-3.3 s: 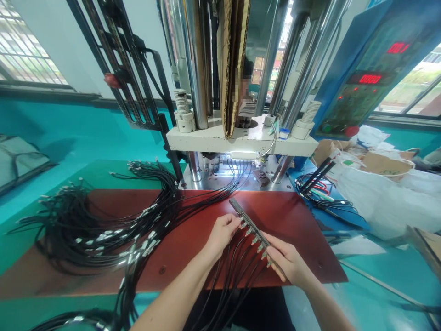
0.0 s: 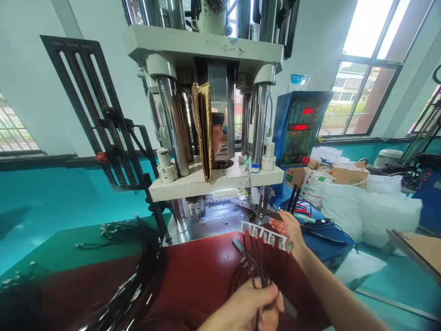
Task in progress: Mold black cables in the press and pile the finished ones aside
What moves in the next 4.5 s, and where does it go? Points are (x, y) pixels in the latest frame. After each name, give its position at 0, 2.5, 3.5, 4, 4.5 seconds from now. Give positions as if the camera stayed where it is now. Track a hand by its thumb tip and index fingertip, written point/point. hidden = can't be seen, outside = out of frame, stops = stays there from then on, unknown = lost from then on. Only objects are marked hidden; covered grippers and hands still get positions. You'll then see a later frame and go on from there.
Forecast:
slotted metal jig bar: (258, 269) (270, 260) (232, 208) hidden hidden
slotted metal jig bar: (265, 216) (270, 247) stops
bunch of black cables: (238, 280) (243, 321) (242, 267) (228, 236) (228, 244)
bunch of black cables: (260, 290) outside hidden hidden hidden
left hand: (275, 281)/(276, 302) (2, 263)/(7, 264) (247, 266)/(250, 276) (230, 223)/(232, 228) (222, 212)/(223, 217)
right hand: (278, 211)/(280, 214) (294, 282)/(285, 277) (248, 206)/(245, 206) unknown

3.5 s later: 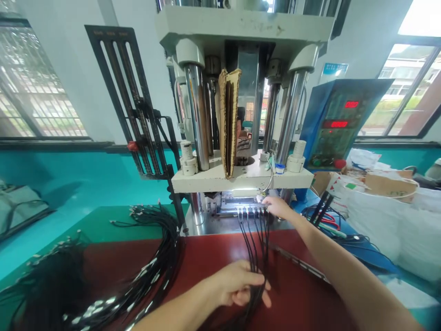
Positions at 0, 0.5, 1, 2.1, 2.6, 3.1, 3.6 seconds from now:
bunch of black cables: (256, 271) (242, 232) (241, 239) hidden (240, 241) (240, 243) (240, 245)
left hand: (267, 276)/(269, 287) (247, 224)/(249, 230) (239, 210)/(239, 216) unknown

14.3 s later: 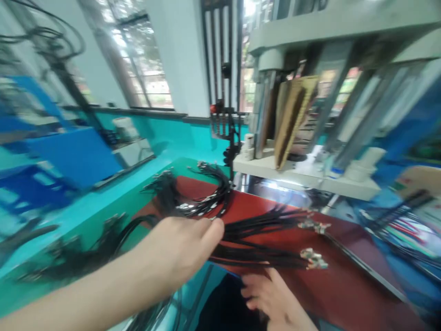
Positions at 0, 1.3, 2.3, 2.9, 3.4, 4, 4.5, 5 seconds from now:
slotted metal jig bar: (360, 263) (360, 263) (360, 263) (369, 270) (347, 249) (341, 245) (342, 247) (331, 240)
bunch of black cables: (207, 234) (252, 231) (252, 234) (248, 233) (252, 236) (254, 237) (252, 233) (250, 232)
left hand: (202, 238)/(218, 233) (339, 275)/(332, 282) (346, 262)/(338, 270) (338, 261)/(328, 264) (345, 277)/(338, 278) (339, 275)/(334, 280) (344, 270)/(335, 268) (339, 267)/(333, 266)
right hand: outside/(260, 270) (352, 247)/(335, 230) (341, 248)/(328, 228) (405, 320)/(397, 315) (361, 271)/(343, 273) (350, 266)/(334, 268) (353, 269)/(342, 254) (342, 265)/(334, 251)

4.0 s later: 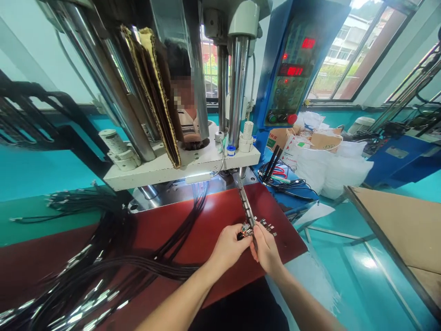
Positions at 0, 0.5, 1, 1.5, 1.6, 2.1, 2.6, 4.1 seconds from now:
bunch of black cables: (165, 268) (160, 266) (156, 267) (156, 264) (155, 264) (153, 266) (152, 265) (156, 262)
left hand: (250, 238)/(249, 244) (252, 232)/(247, 234) (249, 232)/(245, 233) (246, 226)/(247, 228) (246, 227)/(247, 227) (238, 215)/(236, 221) (239, 216)/(233, 223) (236, 213)/(228, 217)
right hand: (255, 224)/(248, 231) (257, 225)/(250, 215) (250, 227)/(246, 216) stops

